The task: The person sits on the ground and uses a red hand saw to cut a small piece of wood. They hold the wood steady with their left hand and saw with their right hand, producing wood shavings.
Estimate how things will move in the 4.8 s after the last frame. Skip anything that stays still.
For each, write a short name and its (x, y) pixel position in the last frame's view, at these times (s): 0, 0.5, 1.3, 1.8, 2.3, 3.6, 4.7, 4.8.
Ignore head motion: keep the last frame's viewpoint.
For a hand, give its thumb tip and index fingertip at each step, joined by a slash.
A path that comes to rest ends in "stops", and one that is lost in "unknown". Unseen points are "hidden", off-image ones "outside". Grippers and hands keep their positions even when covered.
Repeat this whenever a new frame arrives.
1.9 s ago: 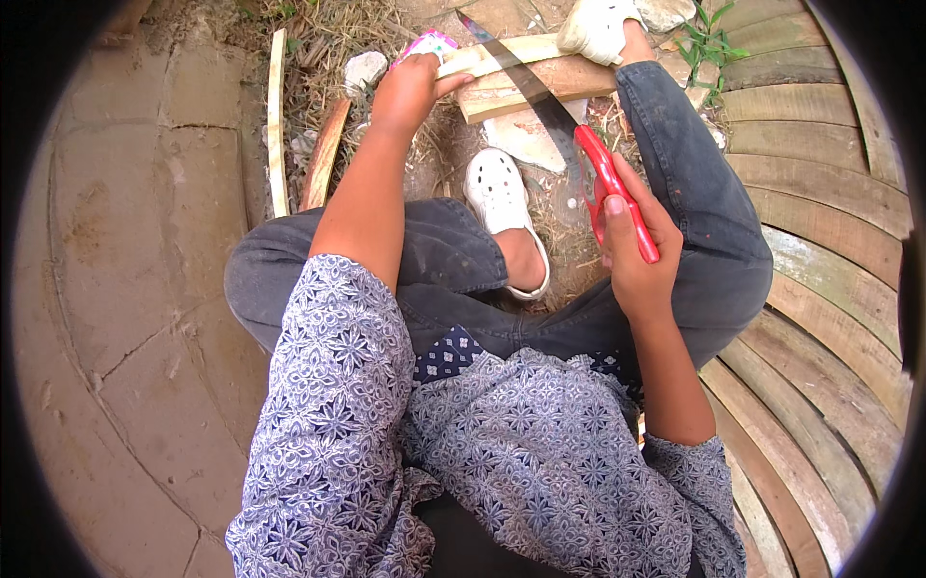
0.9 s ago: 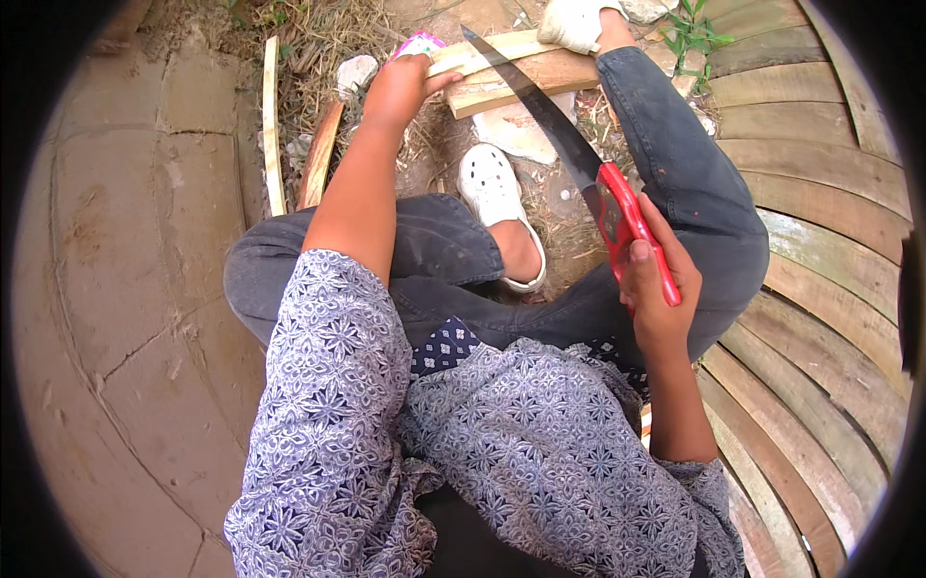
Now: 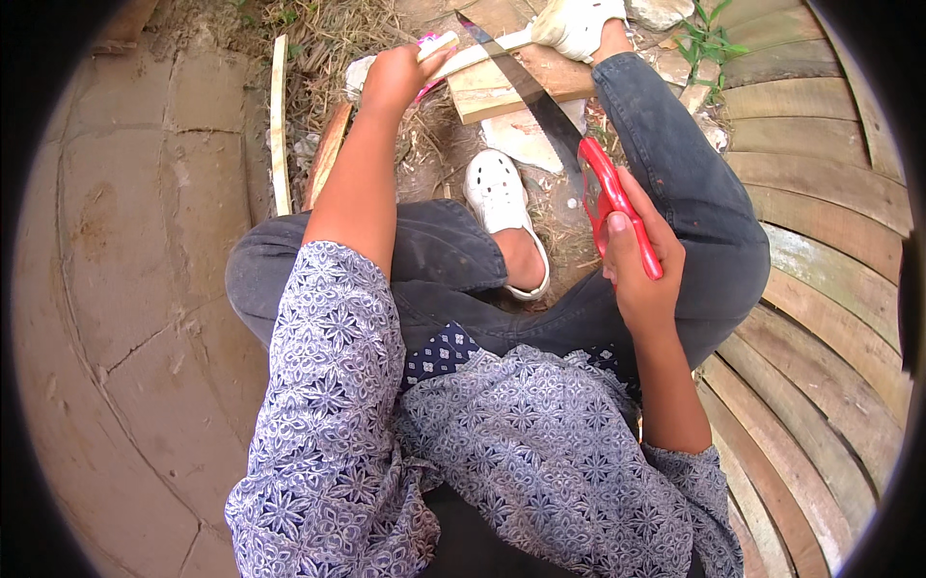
red-handled hand saw: (576, 147) (585, 137) (604, 177) (591, 175) (567, 156) (513, 106) (562, 179) (556, 173)
short pale wood piece: (435, 48) (421, 36) (442, 78) (445, 71) (430, 65) (429, 59) (423, 72) (422, 73)
left hand: (451, 55)/(415, 63) (436, 47)/(405, 54) (454, 89)/(424, 74) (461, 91)/(435, 74) (451, 72)/(421, 82) (448, 72)/(426, 96) (436, 73)/(425, 79) (438, 73)/(426, 80)
right hand: (613, 219)/(620, 178) (632, 200)/(631, 165) (646, 258)/(647, 210) (635, 249)/(636, 206) (609, 223)/(613, 182) (548, 162)/(555, 122) (590, 237)/(596, 193) (591, 236)/(597, 192)

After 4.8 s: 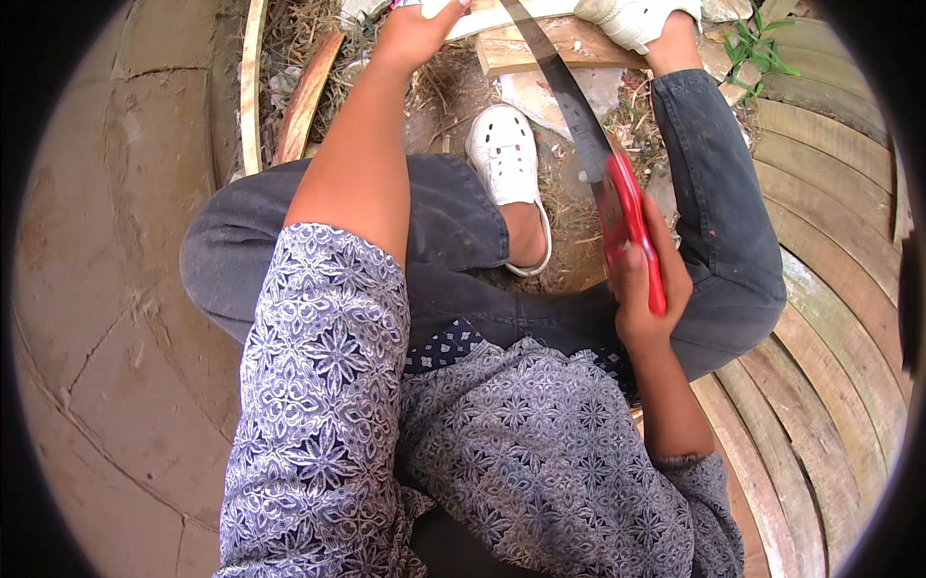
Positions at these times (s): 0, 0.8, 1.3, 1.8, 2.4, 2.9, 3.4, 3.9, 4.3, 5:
red-handled hand saw: (600, 159) (555, 68) (572, 68) (604, 76) (578, 82) (620, 190) (561, 47) (611, 167) (576, 71) (575, 85)
short pale wood piece: (440, 6) outside (468, 6) (484, 33) stops
left hand: (460, 8)/(441, 13) (475, 13)/(455, 20) (490, 32)/(464, 23) (463, 40)/(457, 26) (460, 38)/(451, 26) (464, 43)/(455, 30) (461, 45)/(455, 31) (461, 44)/(459, 28) (461, 38)/(459, 22) (461, 38)/(452, 26)
right hand: (627, 242)/(642, 192) (588, 143)/(600, 103) (606, 146)/(617, 105) (632, 157)/(645, 115) (603, 160)/(618, 115) (643, 278)/(659, 231) (588, 105)/(602, 66) (638, 257)/(659, 207) (606, 137)/(618, 97) (598, 162)/(614, 119)

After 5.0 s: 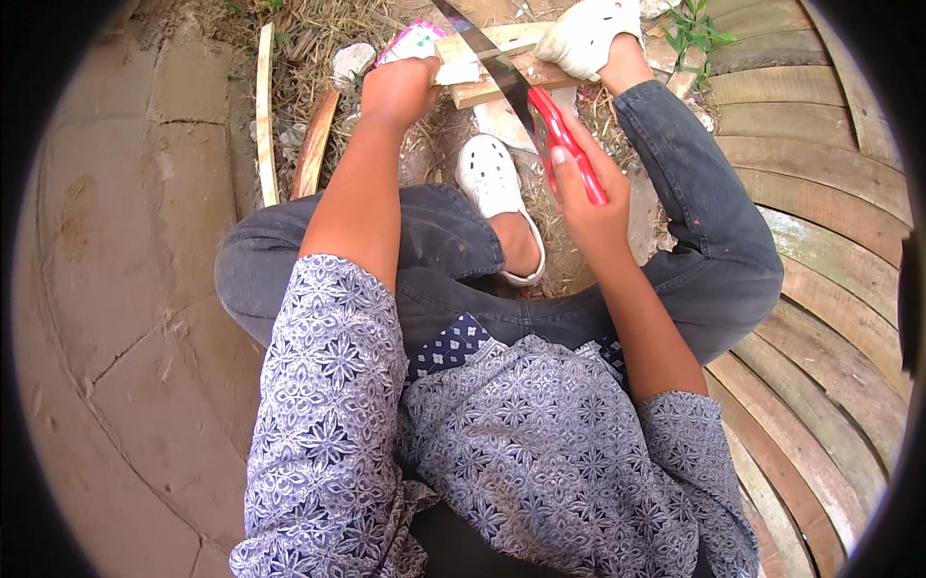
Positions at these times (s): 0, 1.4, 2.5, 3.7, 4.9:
red-handled hand saw: (522, 98) (622, 43) (646, 75) (642, 87) (588, 87)
short pale wood piece: (454, 72) (431, 51) (405, 73) hidden (416, 156)
left hand: (434, 84)/(424, 75) (442, 72)/(401, 76) (455, 58)/(407, 81) (426, 97)/(428, 76) (436, 66)/(400, 63)
right hand: (555, 156)/(561, 119) (664, 146)/(664, 94) (679, 161)/(674, 112) (681, 178)/(675, 128) (641, 165)/(633, 123)

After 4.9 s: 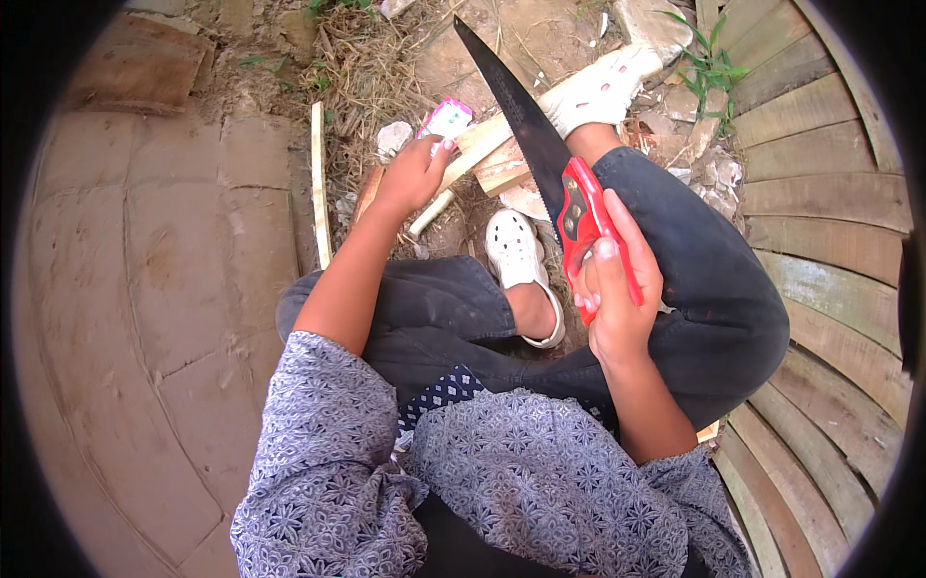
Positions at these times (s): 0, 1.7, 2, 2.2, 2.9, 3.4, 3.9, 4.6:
red-handled hand saw: (556, 171) (836, 253) hidden (812, 144) (794, 153) (796, 155) (799, 165) (784, 136)
pointed wood strip: (499, 130) (499, 130) (499, 130) (499, 130) (520, 114) (587, 128) (706, 160) (706, 160)
sawn wood offcut: (454, 165) (404, 250) (425, 138) (479, 131) (474, 143) (547, 140) (453, 119) (294, 115)
long pale wood strip: (318, 191) (318, 191) (318, 191) (318, 191) (318, 191) (318, 191) (318, 191) (313, 134)
left hand: (454, 147)/(430, 141) (382, 230)/(418, 193) (454, 148)/(443, 158) (497, 154)/(477, 140) (503, 140)/(494, 139) (571, 162)/(564, 151) (466, 151)/(446, 143) (334, 132)/(307, 118)
right hand: (606, 240)/(606, 196) (863, 425)/(885, 305) unknown

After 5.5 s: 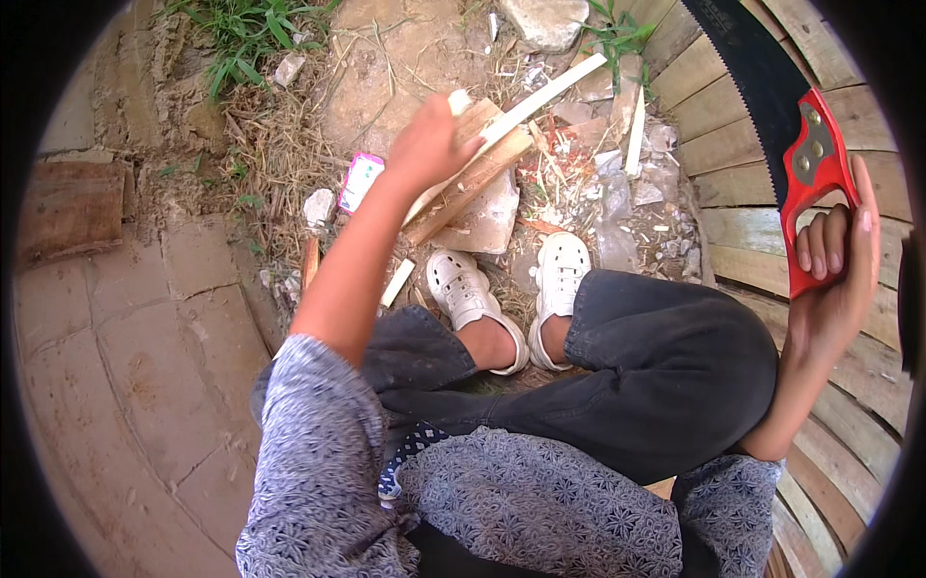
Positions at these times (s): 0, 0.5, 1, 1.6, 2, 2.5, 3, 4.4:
red-handled hand saw: (784, 116) (793, 112) (778, 110) (780, 109) (821, 168) (890, 333) (511, 168) (365, 267)
sawn wood offcut: (457, 105) (364, 227) (382, 184) (368, 218) (366, 214) hidden hidden hidden
long pale wood strip: (488, 137) (453, 175) (435, 169) (470, 133) (473, 128) (447, 145) (451, 133) (397, 310)
left hand: (477, 146)/(444, 109) (371, 268)/(354, 230) (397, 222)/(375, 190) (370, 237)/(353, 215) (374, 227)/(340, 212) (332, 267)/(310, 255) (330, 277)/(326, 266) (161, 395)/(148, 384)
right hand: (861, 206)/(838, 156) (868, 209)/(843, 146) (861, 188)/(833, 132) (864, 190)/(838, 132) (878, 245)/(866, 184) unknown

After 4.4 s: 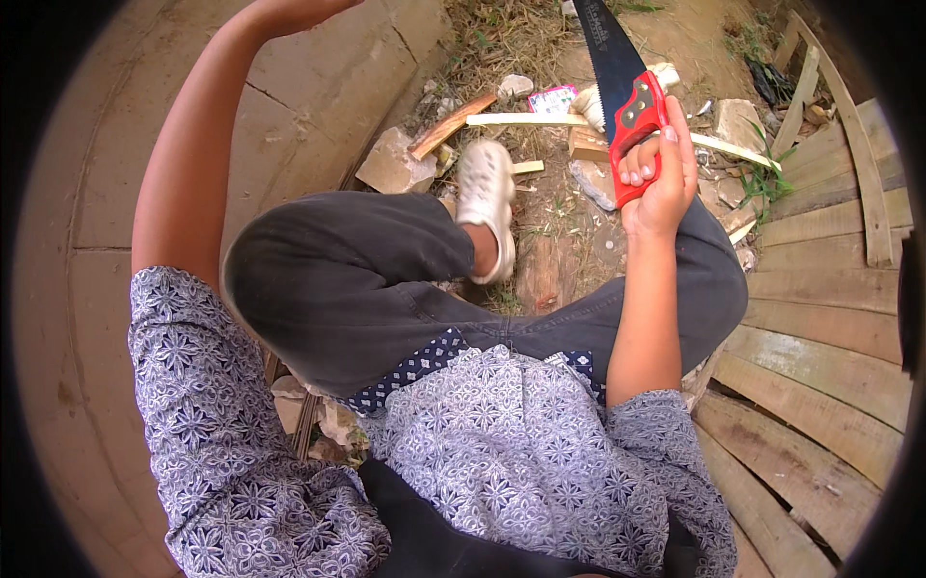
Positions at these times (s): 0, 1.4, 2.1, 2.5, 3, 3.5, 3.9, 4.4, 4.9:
red-handled hand saw: (622, 87) (589, 128) (564, 128) (565, 130) (564, 144) (543, 155) (540, 147) (543, 147) (535, 141)
long pale wood strip: (602, 124) (587, 124) (568, 118) (567, 118) (589, 118) (619, 120) (615, 121) (624, 124) (616, 118)
left hand: (361, 2)/outside (541, 131)/(532, 118) (528, 129)/(522, 117) (524, 128)/(519, 117) (521, 129)/(514, 120) (518, 128)/(506, 121) (527, 127)/(511, 121) (530, 121)/(520, 122) (521, 121)/(512, 120)
right hand: (666, 128)/(662, 98) (635, 171)/(636, 145) (613, 166)/(613, 140) (613, 170)/(612, 145) (597, 187)/(601, 162) (557, 204)/(564, 179) (556, 193)/(569, 165) (560, 183)/(575, 160) (552, 182)/(567, 159)

